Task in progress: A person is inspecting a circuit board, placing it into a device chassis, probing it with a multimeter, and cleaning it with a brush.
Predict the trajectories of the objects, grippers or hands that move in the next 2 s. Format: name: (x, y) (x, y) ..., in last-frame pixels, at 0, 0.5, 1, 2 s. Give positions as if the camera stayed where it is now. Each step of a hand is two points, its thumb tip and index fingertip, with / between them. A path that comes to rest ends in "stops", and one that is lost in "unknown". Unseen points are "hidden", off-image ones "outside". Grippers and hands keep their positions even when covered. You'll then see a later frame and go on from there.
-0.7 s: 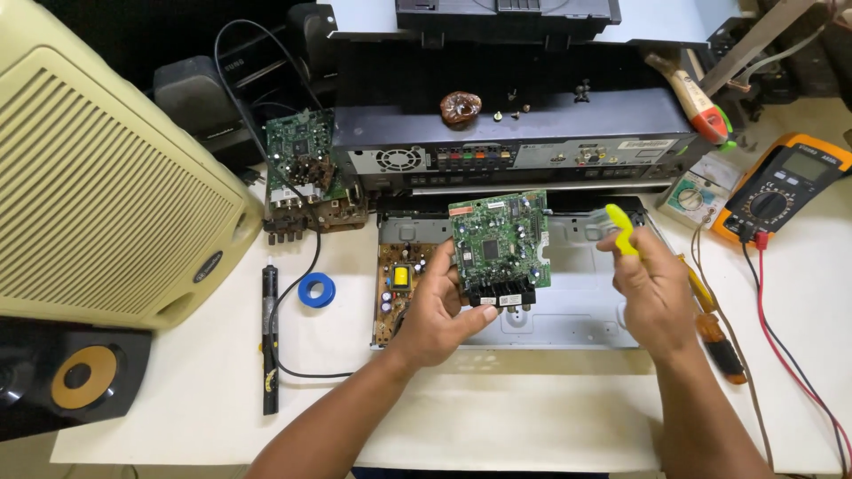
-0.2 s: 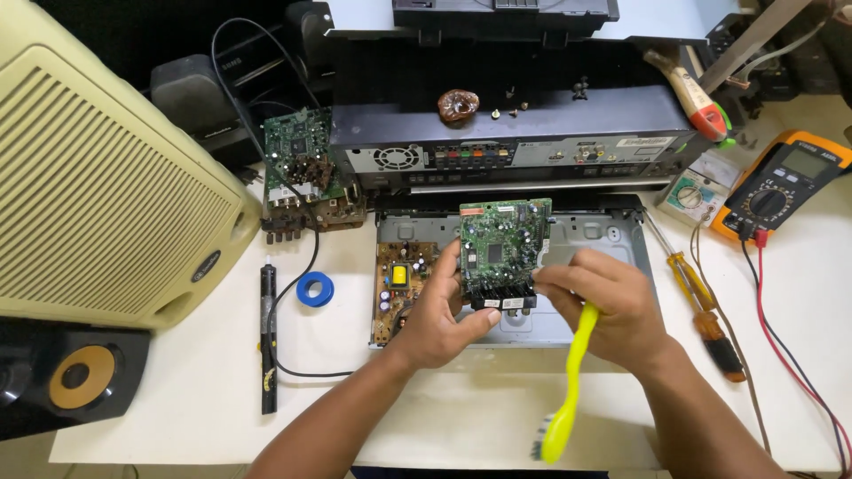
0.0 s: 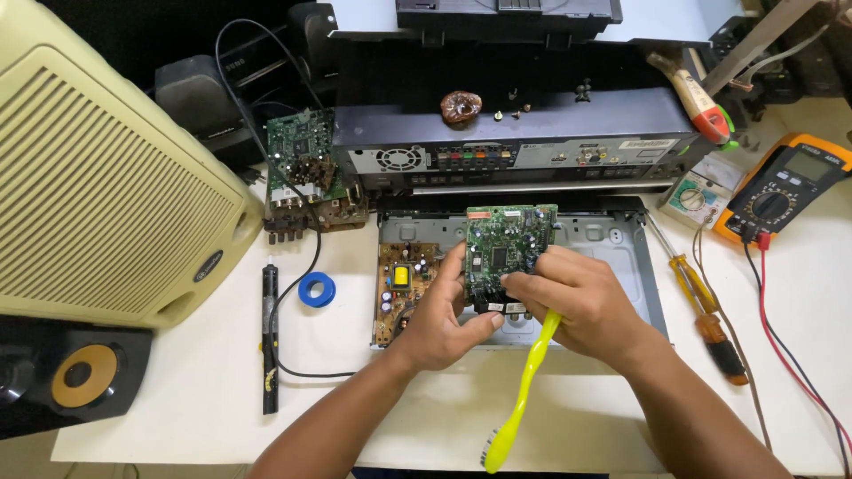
neon yellow toothbrush: (527, 378) (511, 364) (517, 364) (607, 265)
left hand: (508, 325)/(486, 242) (499, 320)/(483, 236) (495, 319)/(474, 241) (478, 281)/(482, 245)
right hand: (516, 280)/(509, 286) (506, 280)/(501, 279) (510, 282)/(503, 279) (537, 271)/(530, 250)

